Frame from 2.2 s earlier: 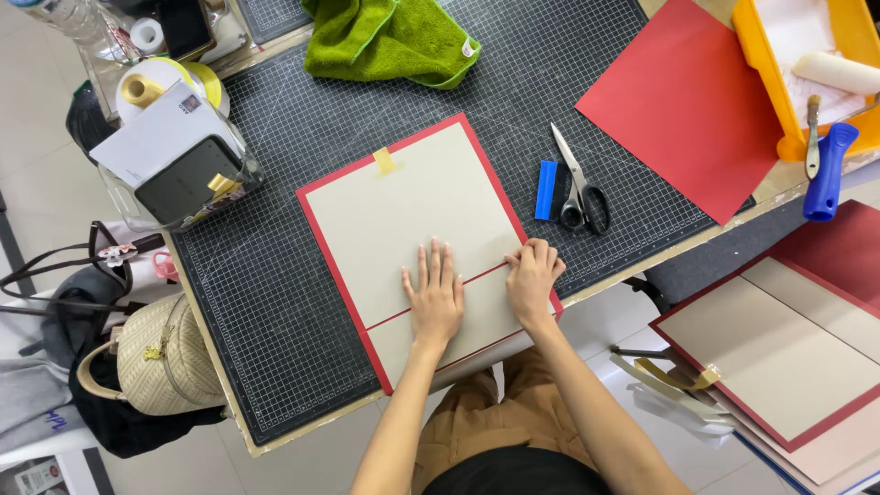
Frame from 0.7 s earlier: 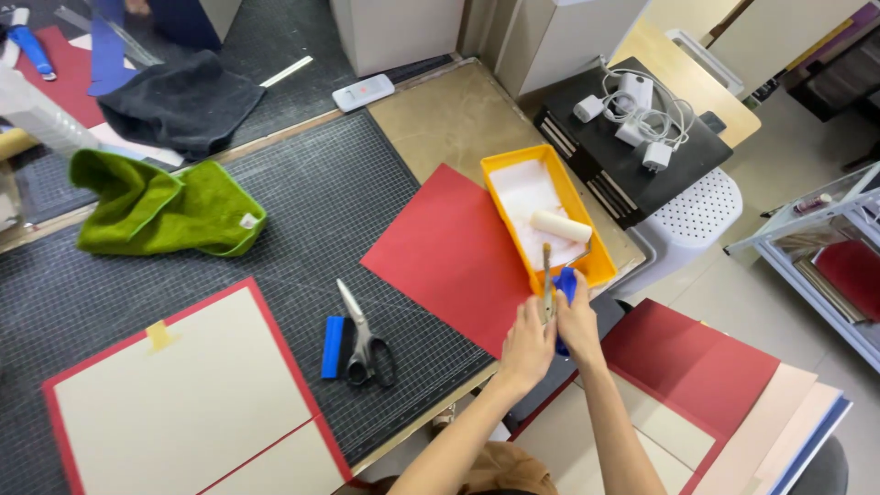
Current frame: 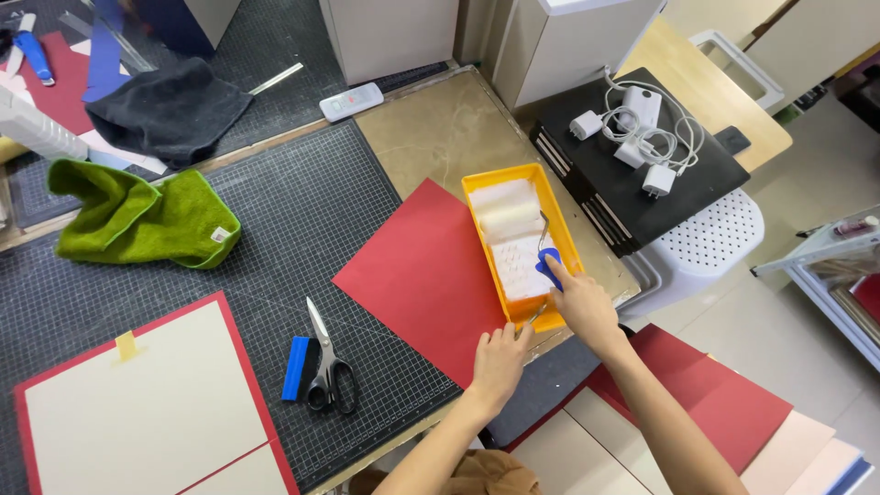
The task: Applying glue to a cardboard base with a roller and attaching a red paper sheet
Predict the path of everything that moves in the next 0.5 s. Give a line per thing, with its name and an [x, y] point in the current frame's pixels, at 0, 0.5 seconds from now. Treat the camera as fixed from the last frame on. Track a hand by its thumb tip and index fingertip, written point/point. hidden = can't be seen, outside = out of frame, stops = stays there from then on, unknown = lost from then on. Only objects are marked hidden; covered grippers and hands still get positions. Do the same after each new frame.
paint roller with blue handle: [542, 247] [572, 298]
right hand: [552, 291]/[545, 259] [586, 348]/[577, 313]

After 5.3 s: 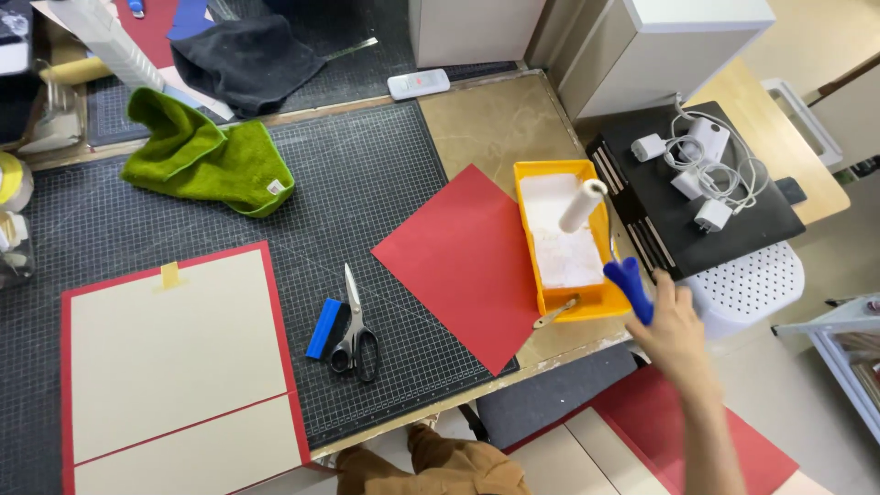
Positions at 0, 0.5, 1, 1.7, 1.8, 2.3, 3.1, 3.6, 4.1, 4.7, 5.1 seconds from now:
paint roller with blue handle: [613, 254] [600, 287] [606, 246] [343, 412] [269, 431] [192, 353] [249, 471] [248, 409] [270, 463] [265, 411] [250, 361]
right hand: [630, 323]/[645, 286] [657, 327]/[619, 291] [640, 291]/[629, 251] [317, 492]/[338, 432] outside/[294, 442] [187, 411]/[198, 375] outside/[253, 482] [242, 484]/[252, 440] outside/[275, 472] [258, 486]/[270, 440] [242, 432]/[251, 392]

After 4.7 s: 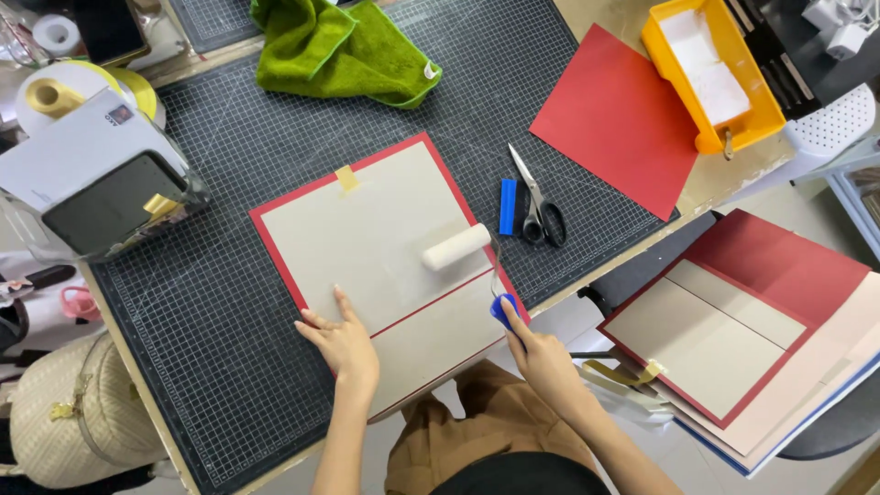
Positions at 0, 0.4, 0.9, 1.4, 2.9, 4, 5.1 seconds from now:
paint roller with blue handle: [492, 286] [471, 244] [489, 269] [483, 262] [445, 196] [481, 281] [443, 307]
right hand: [511, 346]/[508, 308] [488, 304]/[479, 271] [500, 316]/[494, 280] [492, 299]/[485, 266] [458, 231]/[449, 203] [489, 315]/[479, 281] [460, 356]/[446, 320]

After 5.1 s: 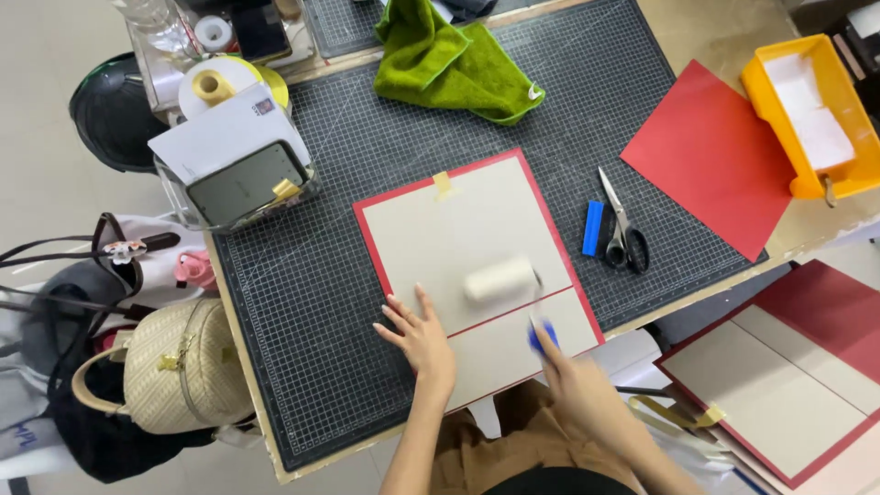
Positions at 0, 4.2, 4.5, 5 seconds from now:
paint roller with blue handle: [531, 313] hidden [651, 332] [502, 360]
left hand: [425, 326]/[418, 291] [435, 362]/[376, 332] [445, 380]/[388, 386] [444, 401]/[445, 403]

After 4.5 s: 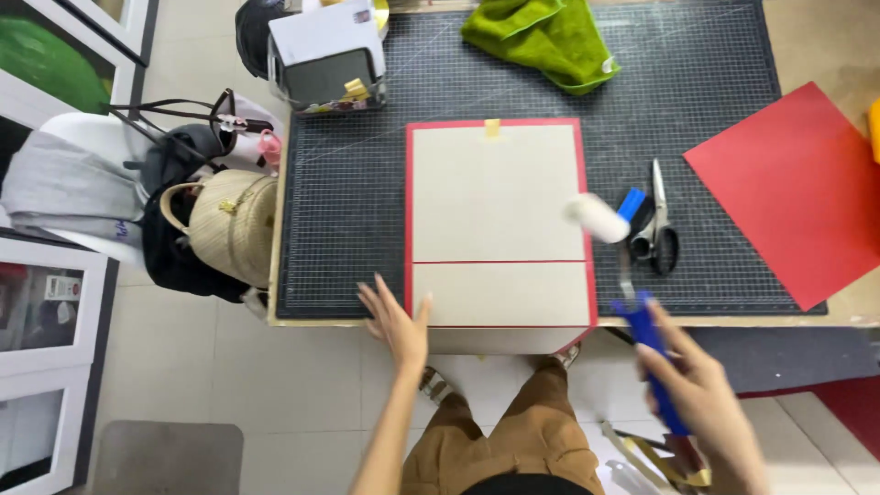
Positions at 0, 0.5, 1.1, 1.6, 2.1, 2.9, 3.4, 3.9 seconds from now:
paint roller with blue handle: [628, 292] [480, 285] [451, 184] [428, 146] [420, 157] [427, 183] [427, 222] [428, 226]
left hand: [428, 296]/[377, 280] [419, 311]/[423, 322] [426, 312]/[428, 319] [425, 310]/[431, 324] [424, 311]/[429, 325] stops
right hand: [644, 355]/[655, 296] [474, 332]/[479, 294] [455, 232]/[454, 199] [428, 191]/[431, 163] [419, 198]/[423, 172] [423, 206]/[429, 185] [422, 265]/[427, 232] [421, 287]/[429, 251]

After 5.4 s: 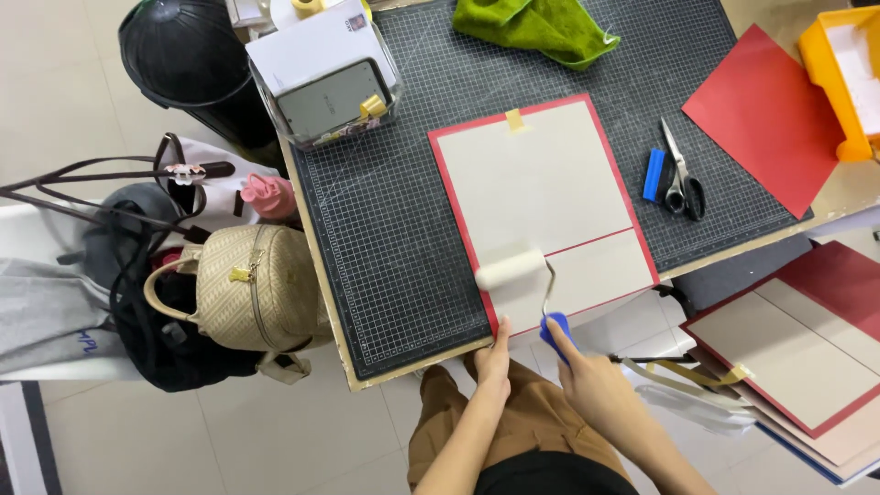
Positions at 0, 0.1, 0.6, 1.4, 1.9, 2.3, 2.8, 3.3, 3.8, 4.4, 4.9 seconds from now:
paint roller with blue handle: [546, 305] [540, 287] [516, 234] [504, 186] [499, 162] [495, 150] [504, 181] [550, 279] [572, 251] [592, 281] [591, 234]
right hand: [560, 354]/[545, 310] [554, 343]/[541, 303] [531, 294]/[520, 256] [517, 242]/[506, 209] [514, 212]/[498, 181] [512, 195]/[494, 168] [521, 205]/[499, 179] [574, 320]/[557, 283] [588, 304]/[578, 264] [603, 327]/[596, 286] [607, 286]/[601, 242]

